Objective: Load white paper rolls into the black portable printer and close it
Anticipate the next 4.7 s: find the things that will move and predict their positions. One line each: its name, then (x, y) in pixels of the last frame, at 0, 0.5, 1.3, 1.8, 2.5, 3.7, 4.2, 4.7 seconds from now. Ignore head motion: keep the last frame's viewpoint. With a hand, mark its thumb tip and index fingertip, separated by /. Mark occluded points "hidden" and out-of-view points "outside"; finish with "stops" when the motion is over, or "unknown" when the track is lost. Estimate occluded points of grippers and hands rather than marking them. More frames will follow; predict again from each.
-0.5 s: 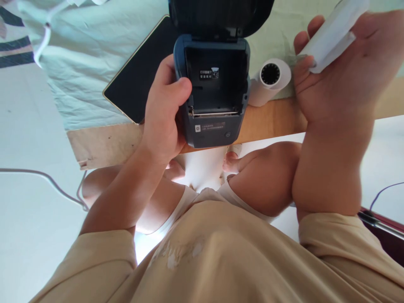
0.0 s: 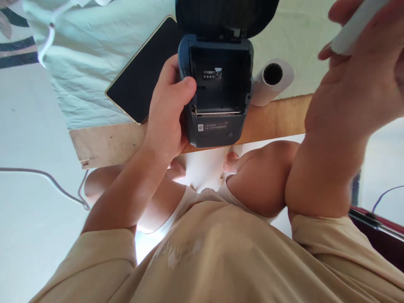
black portable printer: (217, 84) (210, 89) (218, 89) (221, 89) (221, 89) (219, 91) (223, 93) (224, 94)
white paper roll with narrow core: (292, 54) (234, 80) (218, 96) (226, 96) (224, 96) (222, 99) (226, 102) (226, 133)
left hand: (193, 75)/(199, 63) (196, 72)/(202, 65) (197, 77)/(214, 73) (217, 114)/(201, 35) (210, 142)/(196, 37) (223, 116)/(219, 40) (233, 123)/(207, 37) (225, 140)/(216, 40)

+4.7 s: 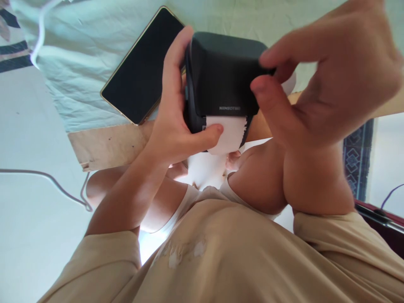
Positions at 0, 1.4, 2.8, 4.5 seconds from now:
black portable printer: (224, 91) (215, 88) (222, 83) (222, 77)
white paper roll with narrow core: (227, 133) (216, 133) (221, 131) (227, 80)
left hand: (226, 141)/(214, 30) (211, 96)/(201, 58) (211, 86)/(204, 51) (201, 75)/(222, 63)

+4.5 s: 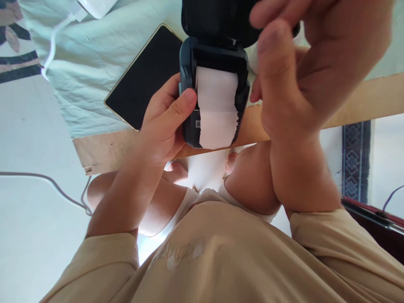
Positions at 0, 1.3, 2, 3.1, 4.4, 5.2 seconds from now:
black portable printer: (214, 88) (218, 95) stops
white paper roll with narrow core: (217, 93) (354, 49) (325, 49) stops
white paper roll with wide ribbed core: (254, 56) (254, 56) (254, 56) hidden (234, 93) (219, 96)
left hand: (194, 88)/(214, 76) (198, 88)/(199, 69) (198, 87)/(201, 70) (197, 85)/(199, 70) (197, 84)/(201, 74) (195, 92)/(206, 76)
right hand: (265, 24)/(248, 26) (335, 50)/(356, 28) unknown

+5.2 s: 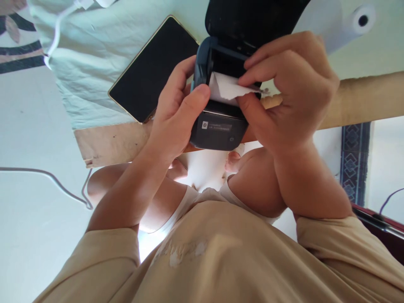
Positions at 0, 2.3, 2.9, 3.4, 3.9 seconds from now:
white paper roll with wide ribbed core: (229, 88) hidden (227, 138) (224, 139) (222, 141)
right hand: (241, 98)/(242, 90) (253, 124)/(243, 68) (234, 113)/(250, 37) (233, 122)/(241, 52) (238, 125)/(253, 39)

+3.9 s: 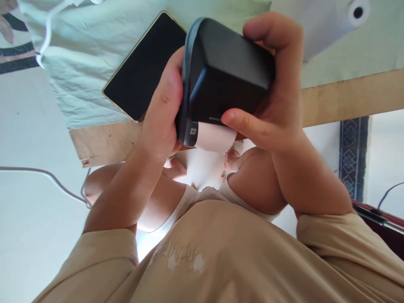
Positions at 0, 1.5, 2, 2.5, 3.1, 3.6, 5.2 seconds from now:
black portable printer: (224, 82) (217, 80) (221, 81) (217, 84) (220, 86) (213, 81) (214, 82)
white paper roll with wide ribbed core: (216, 136) (210, 131) (215, 115) (221, 93) (223, 98) (359, 55) (266, 63)
right hand: (231, 120)/(243, 31) (224, 127)/(237, 25) (239, 115)/(253, 33) (254, 76)/(225, 42) (228, 108)/(226, 82) unknown

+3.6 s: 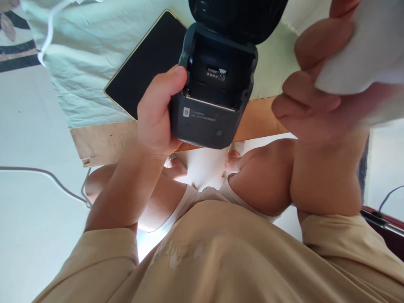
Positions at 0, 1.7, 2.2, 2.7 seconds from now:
white paper roll with wide ribbed core: (369, 55) (269, 63) stops
left hand: (177, 61)/(212, 70) (188, 66)/(197, 87) (187, 64)/(199, 83) (186, 63)/(199, 83)

